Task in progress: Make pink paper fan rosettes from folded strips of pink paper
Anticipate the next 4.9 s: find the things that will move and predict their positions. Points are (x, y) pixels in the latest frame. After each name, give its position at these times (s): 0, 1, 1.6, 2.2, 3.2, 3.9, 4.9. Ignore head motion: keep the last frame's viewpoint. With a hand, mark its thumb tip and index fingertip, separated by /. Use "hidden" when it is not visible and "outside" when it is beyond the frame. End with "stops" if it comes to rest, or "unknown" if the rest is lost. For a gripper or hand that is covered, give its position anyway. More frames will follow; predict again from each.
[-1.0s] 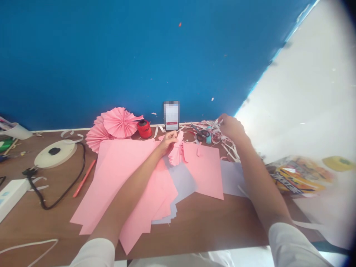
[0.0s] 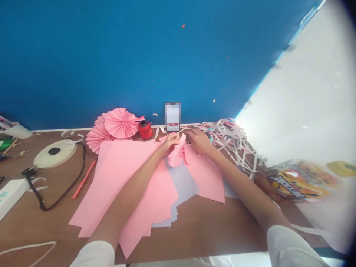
small pink pleated paper fan: (177, 154) (167, 154) (176, 157) stops
tangle of white and pink strips: (233, 139) (233, 139) (233, 139) (233, 139) (233, 139) (235, 133) hidden
left hand: (181, 144)/(175, 142) (165, 146)/(159, 145) (148, 150)/(149, 144) (132, 141)/(128, 148) (171, 141)/(171, 146) stops
right hand: (191, 138)/(186, 133) (193, 141)/(187, 142) (192, 142)/(187, 143) (192, 142)/(188, 142) (207, 134)/(209, 129) (214, 129)/(216, 120) unknown

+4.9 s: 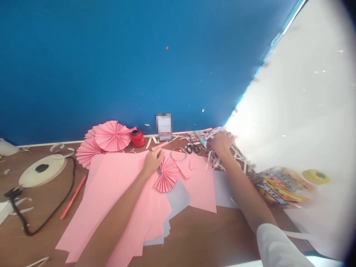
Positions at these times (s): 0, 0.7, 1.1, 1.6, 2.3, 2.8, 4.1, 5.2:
tangle of white and pink strips: hidden (212, 133) (204, 134) (195, 143) (210, 144) (210, 144) (219, 144) (216, 146)
thin white tape roll: hidden hidden hidden hidden (163, 132) (157, 129) (159, 145) (180, 140)
left hand: (163, 152)/(164, 155) (164, 152)/(164, 156) (163, 152)/(164, 156) (180, 147)/(179, 138) (162, 138)/(162, 135) (158, 137)/(160, 135) (164, 147)/(164, 148) (175, 148)/(177, 147)

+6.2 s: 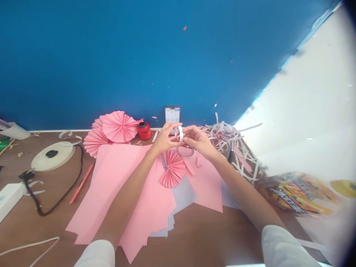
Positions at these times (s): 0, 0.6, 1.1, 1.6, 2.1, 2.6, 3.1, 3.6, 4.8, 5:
thin white tape roll: (179, 134) (173, 133) (177, 132) (177, 132) (177, 132) (177, 137) (180, 140) (180, 142) stops
left hand: (183, 143)/(183, 126) (163, 122)/(180, 131) (179, 132)/(176, 124) (176, 129)/(176, 123) (177, 131)/(172, 118) (177, 134)/(182, 124) (186, 149)/(185, 127) (186, 149)/(187, 133) (185, 153)/(189, 136) (185, 154)/(188, 136)
right hand: (185, 139)/(184, 132) (183, 139)/(181, 135) (186, 140)/(180, 136) (184, 138)/(181, 139) (185, 138)/(181, 140) (183, 145)/(178, 145) (188, 136)/(183, 134) (187, 136)/(187, 138) (191, 131)/(192, 136) (192, 130)/(193, 134)

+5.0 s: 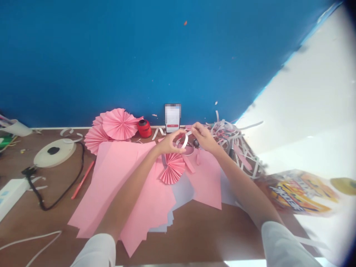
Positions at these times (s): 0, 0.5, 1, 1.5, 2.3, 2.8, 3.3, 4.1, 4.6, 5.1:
thin white tape roll: (181, 141) (179, 143) (177, 143) (177, 144) (176, 138) (175, 138) (174, 136) (160, 129) (154, 122) (131, 117)
left hand: (185, 151)/(189, 134) (188, 140)/(188, 134) (186, 135)/(185, 139) (185, 136)/(183, 139) (180, 146)/(184, 133) (179, 146)/(182, 136) (178, 138)/(178, 139) (167, 128)/(168, 128) (146, 122)/(150, 113) (132, 122)/(126, 107)
right hand: (192, 128)/(194, 132) (190, 129)/(191, 133) (188, 130)/(189, 134) (186, 134)/(189, 136) (193, 129)/(196, 130) (196, 127)/(198, 128) (195, 126)/(198, 128) (206, 139)/(208, 135) (211, 141)/(211, 136) (205, 141)/(205, 137)

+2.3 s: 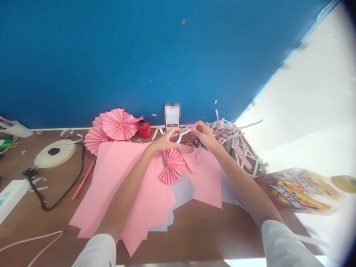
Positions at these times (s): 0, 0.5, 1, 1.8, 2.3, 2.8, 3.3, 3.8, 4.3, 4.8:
thin white tape roll: (175, 137) (174, 138) (173, 136) (160, 129) (154, 122) (130, 116) (129, 118) stops
left hand: (180, 145)/(183, 132) (178, 145)/(182, 135) (177, 138)/(177, 139) (167, 127)/(168, 128) (145, 121)/(149, 112) (131, 122)/(125, 107) (134, 122)/(128, 108) (170, 139)/(174, 141) (167, 139)/(172, 141) (172, 136)/(172, 128)
right hand: (192, 128)/(195, 130) (195, 126)/(197, 127) (195, 126)/(197, 128) (205, 139)/(208, 134) (211, 140)/(210, 135) (204, 140)/(205, 136) (207, 141)/(205, 136) (209, 142)/(211, 137) (214, 136)/(209, 129) (198, 128)/(199, 119)

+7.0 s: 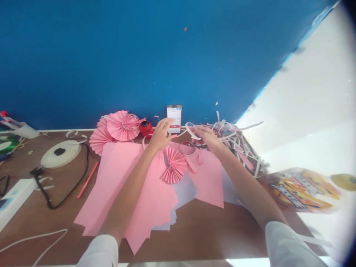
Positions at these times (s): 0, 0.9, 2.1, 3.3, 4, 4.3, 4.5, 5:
thin white tape roll: (193, 131) (190, 137) (178, 138) (174, 133) (177, 136) stops
left hand: (166, 133)/(175, 123) (185, 141)/(185, 144) (178, 142)/(184, 138) (175, 132)/(176, 135) (180, 136)/(175, 136) (182, 139)/(178, 139) (182, 139)/(178, 140) (183, 139)/(183, 137)
right hand: (193, 127)/(191, 132) (195, 128)/(194, 128) (195, 126)/(194, 128) (222, 114)/(211, 120) (186, 133)/(184, 136) (182, 138)/(184, 141) stops

